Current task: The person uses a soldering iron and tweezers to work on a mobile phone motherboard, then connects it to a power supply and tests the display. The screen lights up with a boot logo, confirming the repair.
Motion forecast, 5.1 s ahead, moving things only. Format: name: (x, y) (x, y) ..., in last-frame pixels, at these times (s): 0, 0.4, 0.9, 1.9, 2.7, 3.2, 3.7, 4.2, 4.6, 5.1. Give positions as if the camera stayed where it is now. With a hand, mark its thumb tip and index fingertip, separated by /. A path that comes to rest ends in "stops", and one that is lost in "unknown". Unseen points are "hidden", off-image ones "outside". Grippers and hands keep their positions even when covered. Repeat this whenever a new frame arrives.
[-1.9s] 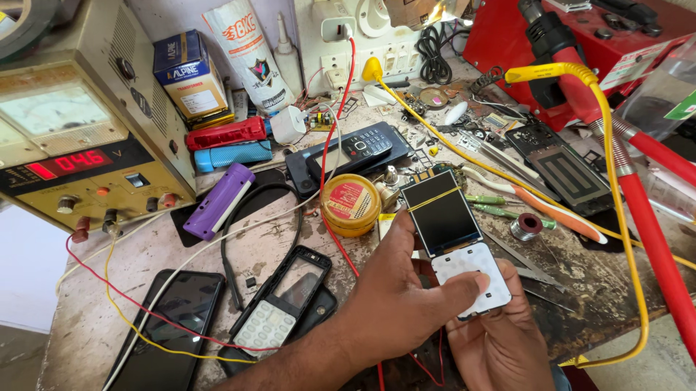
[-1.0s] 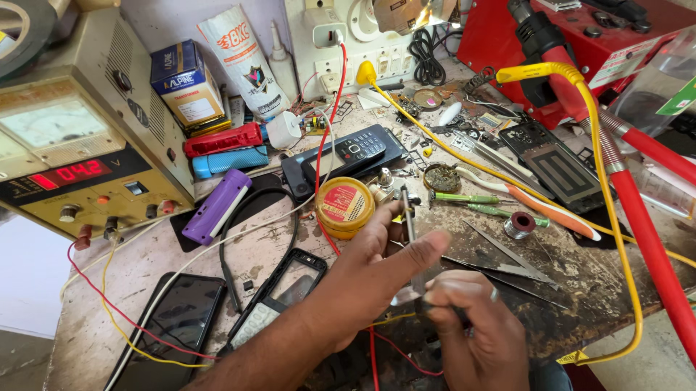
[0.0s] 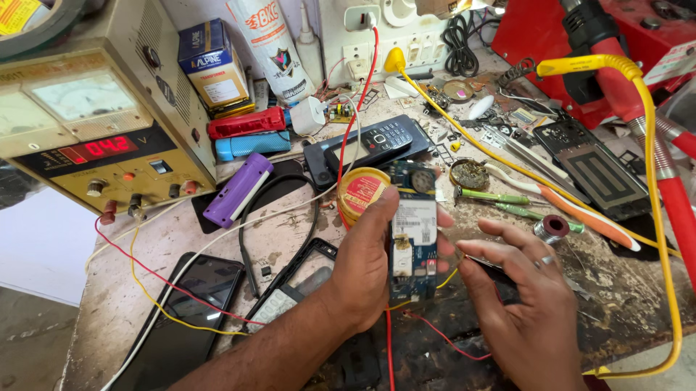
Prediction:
phone motherboard with screen: (413, 234) (381, 185) (389, 216) (422, 246) (415, 232) (434, 218) (441, 224) (440, 224) (440, 225) (431, 228)
red USB charging cable: (388, 326) (388, 326) (388, 326) (459, 310) (428, 323) (392, 352) (391, 354) (394, 354) (394, 361) (386, 341)
thin red power supply lead: (223, 312) (241, 314) stops
left hand: (383, 190)/(441, 216) (346, 162)/(395, 165) (354, 183)/(409, 196) (406, 209)/(435, 237) (392, 202)/(436, 217) (399, 199)/(447, 190) (421, 215)/(453, 205) (436, 226)/(452, 196) (453, 241)/(459, 195) (427, 217)/(440, 205)
right hand: (464, 265)/(468, 245) (522, 260)/(526, 238) (567, 291)/(575, 270) (659, 282)/(678, 264) (669, 341)/(694, 325) (510, 320)/(522, 292) (497, 301)/(507, 275) (497, 297)/(509, 273) (488, 297)/(502, 278) (563, 279)/(572, 255)

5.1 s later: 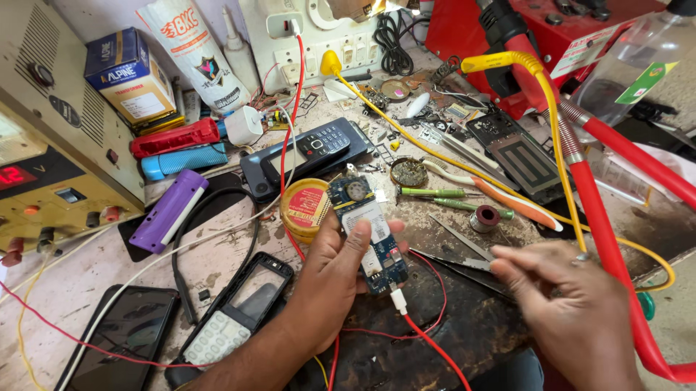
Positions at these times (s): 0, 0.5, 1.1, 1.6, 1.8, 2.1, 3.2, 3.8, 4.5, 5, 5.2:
phone motherboard with screen: (369, 234) (377, 232) (382, 236) (382, 240) (381, 239) (379, 240) (380, 241) (379, 241) (378, 242) (385, 237) (389, 237)
long metal tweezers: (468, 274) (527, 234) (474, 254) (472, 263) (472, 276) (468, 287) (456, 292) (458, 292) (457, 295) (467, 286) (472, 281)
left hand: (362, 223)/(377, 208) (371, 224)/(389, 222) (376, 227)/(393, 226) (381, 234)/(392, 232) (380, 234)/(391, 232) (379, 234)/(390, 234) (379, 236)/(389, 229) (380, 236)/(388, 230) (382, 239)/(386, 230) (386, 252)/(391, 215) (389, 258)/(393, 212)
right hand: (496, 269)/(502, 244) (529, 237)/(531, 223) (472, 267)/(481, 244) (468, 275)/(482, 255) (458, 288)/(478, 269) (450, 296)/(472, 284) (445, 295)/(466, 276) (444, 296)/(466, 282) (442, 299)/(465, 281) (453, 288)/(474, 277) (463, 284)/(487, 276)

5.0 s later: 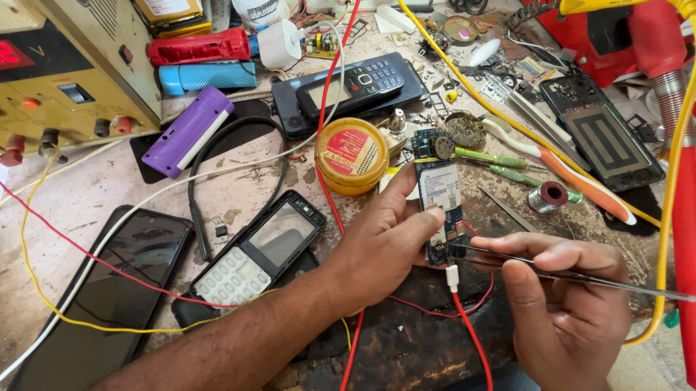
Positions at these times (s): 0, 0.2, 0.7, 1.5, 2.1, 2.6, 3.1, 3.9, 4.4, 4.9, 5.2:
phone motherboard with screen: (440, 197) (447, 197) (455, 194) stops
long metal tweezers: (572, 276) (579, 272) (607, 272) (601, 274) (603, 274) (603, 276) (597, 274) (600, 270) (601, 270) (596, 264) (589, 256)
left hand: (441, 213)/(450, 171) (445, 221)/(455, 168) (466, 229)/(441, 150) (467, 231)/(439, 151) (467, 234)/(434, 150) (468, 238)/(438, 145) (467, 240)/(435, 145) (471, 242)/(441, 144) (473, 245)/(438, 144) (474, 244)/(428, 141) (476, 249)/(436, 161)
right hand: (514, 267)/(547, 260) (529, 265)/(564, 262) (578, 268)/(607, 255) (544, 266)/(587, 256) (544, 264)/(586, 257) (541, 266)/(584, 261) (538, 265)/(580, 254) (540, 262)/(583, 254) (539, 262)/(584, 253) (540, 254)/(579, 253) (539, 250)/(568, 250)

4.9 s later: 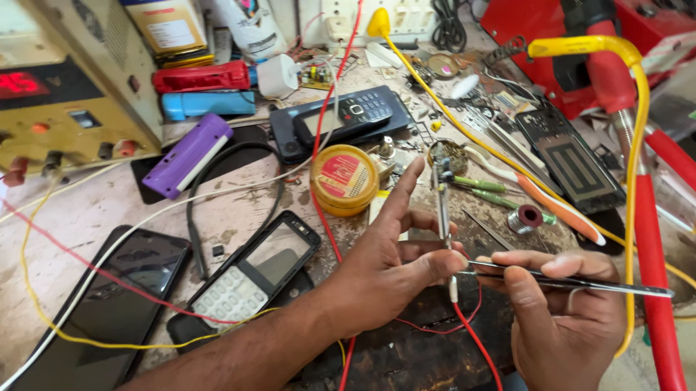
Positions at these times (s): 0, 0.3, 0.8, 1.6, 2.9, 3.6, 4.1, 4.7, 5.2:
long metal tweezers: (565, 281) (560, 274) (550, 263) (547, 261) (550, 265) (550, 265) (551, 265) (551, 269) (572, 291)
left hand: (456, 262)/(414, 168) (458, 266)/(422, 186) (459, 267)/(430, 209) (455, 263)/(427, 206) (456, 263)/(427, 206) (455, 262)/(426, 205) (454, 262)/(428, 206) (451, 247)/(452, 207) (448, 242)/(467, 223)
right hand: (517, 272)/(551, 271) (516, 269)/(542, 268) (516, 261)/(536, 258) (514, 259)/(531, 257) (514, 261)/(535, 256) (513, 260)/(534, 257) (513, 260)/(532, 255) (523, 264)/(544, 266) (537, 282)/(561, 286)

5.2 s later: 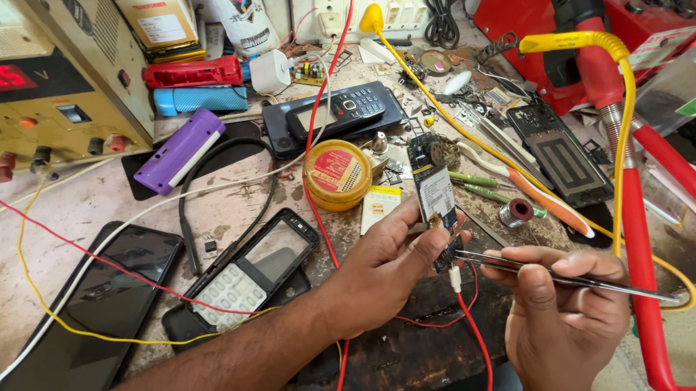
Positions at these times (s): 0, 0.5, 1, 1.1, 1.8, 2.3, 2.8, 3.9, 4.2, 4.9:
phone motherboard with screen: (436, 201) (436, 201) (436, 201) (436, 201) (437, 201) (438, 201) (442, 201) (448, 203) (448, 210) (445, 200)
long metal tweezers: (567, 279) (565, 281) (564, 282) (564, 282) (566, 284) (568, 283) (565, 282) (561, 270) (560, 269) (554, 264)
left hand: (444, 233)/(463, 214) (443, 233)/(464, 210) (444, 233)/(465, 210) (444, 233)/(464, 209) (446, 234)/(462, 206) (446, 234)/(461, 210) (451, 240)/(465, 209) (460, 253)/(454, 198) (467, 257)/(449, 194) (459, 244)/(457, 194)
right hand: (533, 271)/(556, 275) (523, 272)/(551, 277) (521, 273)/(549, 277) (521, 272)/(550, 278) (524, 271)/(555, 278) (525, 272)/(555, 276) (519, 273)/(550, 269) (523, 267)/(546, 259) (521, 266)/(541, 266) (532, 261)/(548, 263)

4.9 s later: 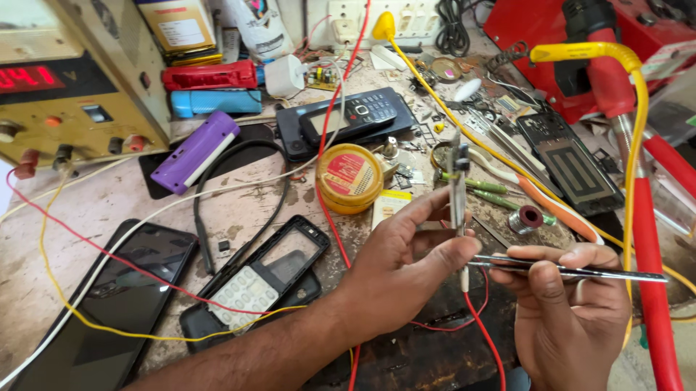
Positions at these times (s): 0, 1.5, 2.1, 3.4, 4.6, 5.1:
long metal tweezers: (565, 270) (580, 294) (576, 291) stops
left hand: (472, 246)/(471, 199) (445, 225)/(471, 205) (448, 227)/(474, 212) (482, 272)/(461, 198) (458, 231)/(479, 227) (469, 240)/(477, 205)
right hand: (543, 267)/(559, 269) (554, 284)/(583, 290) (546, 281)/(576, 290) (531, 281)/(555, 289) (544, 281)/(567, 286) (546, 282)/(567, 286)

